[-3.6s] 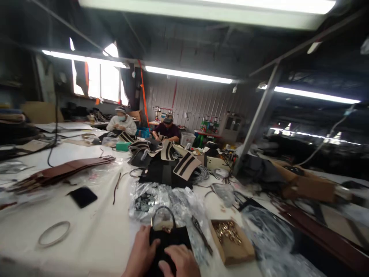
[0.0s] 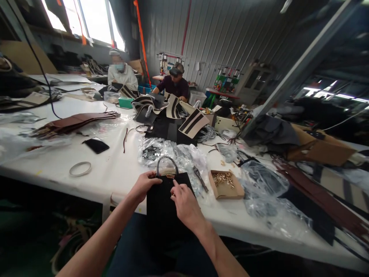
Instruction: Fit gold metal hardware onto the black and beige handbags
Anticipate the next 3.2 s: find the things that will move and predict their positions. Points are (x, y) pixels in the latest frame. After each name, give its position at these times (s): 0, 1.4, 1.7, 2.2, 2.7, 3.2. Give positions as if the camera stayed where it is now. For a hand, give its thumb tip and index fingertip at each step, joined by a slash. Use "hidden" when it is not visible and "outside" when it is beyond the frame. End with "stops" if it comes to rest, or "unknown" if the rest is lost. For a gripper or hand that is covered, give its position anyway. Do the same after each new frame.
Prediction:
right hand: (175, 197)/(169, 188) (172, 182)/(171, 181) (176, 183)/(172, 184) (174, 185)/(171, 185) (172, 185)/(169, 188) (170, 186)/(170, 189)

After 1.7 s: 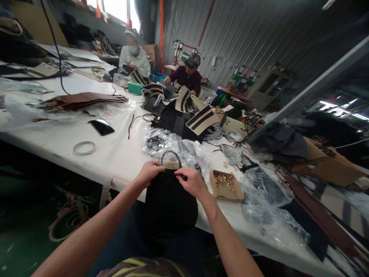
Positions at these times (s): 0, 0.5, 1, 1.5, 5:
right hand: (179, 176)/(174, 176) (176, 177)/(173, 177) (173, 177)/(170, 180) (171, 178)/(171, 181) (232, 186)/(226, 179)

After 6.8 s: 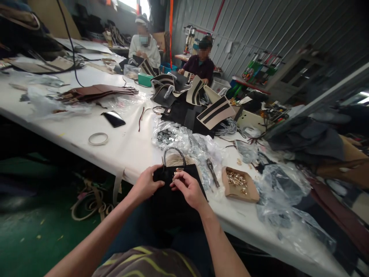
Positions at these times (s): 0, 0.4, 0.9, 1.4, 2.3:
black and beige handbag: (176, 196) (170, 200) (171, 201) (173, 204) (173, 206)
gold metal strap loop: (175, 178) (173, 179) (171, 178) (162, 176) hidden
black strap with gold end plate: hidden (154, 169) (146, 176) (147, 177) (152, 182)
left hand: (163, 181)/(163, 166) (163, 175)/(153, 177) (159, 175)/(160, 176) (161, 178)/(162, 178) (161, 179)/(163, 180)
right hand: (175, 180)/(174, 179) (174, 179)/(174, 179) (171, 182)/(170, 173) (163, 178)/(162, 173) (164, 179)/(161, 181)

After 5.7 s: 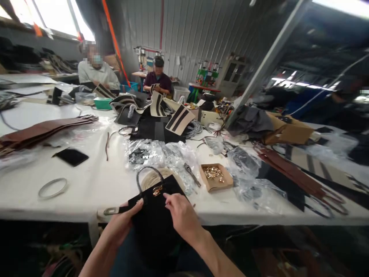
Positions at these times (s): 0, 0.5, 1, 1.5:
black and beige handbag: (159, 219) (162, 223) (166, 227) (167, 230)
black strap with gold end plate: (122, 209) (125, 209) (128, 210) (131, 211)

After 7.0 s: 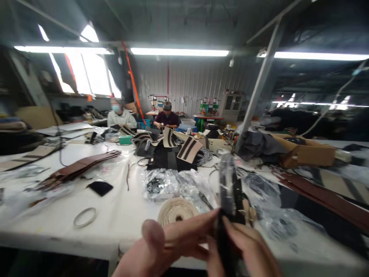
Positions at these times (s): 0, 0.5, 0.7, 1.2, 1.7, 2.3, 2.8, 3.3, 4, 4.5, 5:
black and beige handbag: (232, 223) (205, 242) (197, 256) (183, 272) (194, 246) (185, 248) (183, 245) (182, 248) (181, 248) (183, 244) (180, 249)
black strap with gold end plate: hidden (278, 189) (255, 197) (230, 226) (235, 208) (199, 201) (198, 202) (200, 206) (199, 208) (201, 206) (201, 205)
left hand: (139, 224)/(219, 218) (177, 190)/(170, 144) (169, 208)/(176, 178) (161, 252)/(164, 256) (171, 237)/(170, 239) (165, 218)/(160, 223) (162, 221)/(158, 217) (162, 221)/(163, 213) (163, 222)/(163, 215) (165, 221)/(163, 215) (166, 220)/(162, 214)

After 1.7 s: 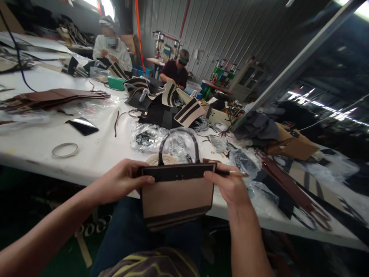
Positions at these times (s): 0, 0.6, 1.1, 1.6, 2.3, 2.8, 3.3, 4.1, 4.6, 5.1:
black and beige handbag: (177, 194) (165, 193) (164, 191) (162, 193) (162, 193) (164, 190) (161, 193) (165, 194) (165, 193) (163, 180)
black strap with gold end plate: (226, 172) (187, 161) (186, 162) (187, 166) (185, 167) (187, 166) (187, 166) (187, 169) hidden hidden
left hand: (156, 184)/(155, 185) (152, 169)/(146, 171) (148, 170)/(144, 167) (148, 170)/(150, 165) (149, 171)/(149, 166) (151, 170)/(150, 166) (152, 170)/(149, 165) (150, 172)/(149, 162) (145, 174)/(151, 169) (144, 175)/(150, 170)
right hand: (201, 171)/(202, 166) (176, 165)/(177, 165) (176, 167)/(176, 168) (175, 168)/(176, 169) (176, 169)/(176, 162) (177, 169)/(176, 163) (179, 169)/(187, 159) (184, 171)/(186, 166) (177, 148)/(177, 147) (154, 143)/(151, 142)

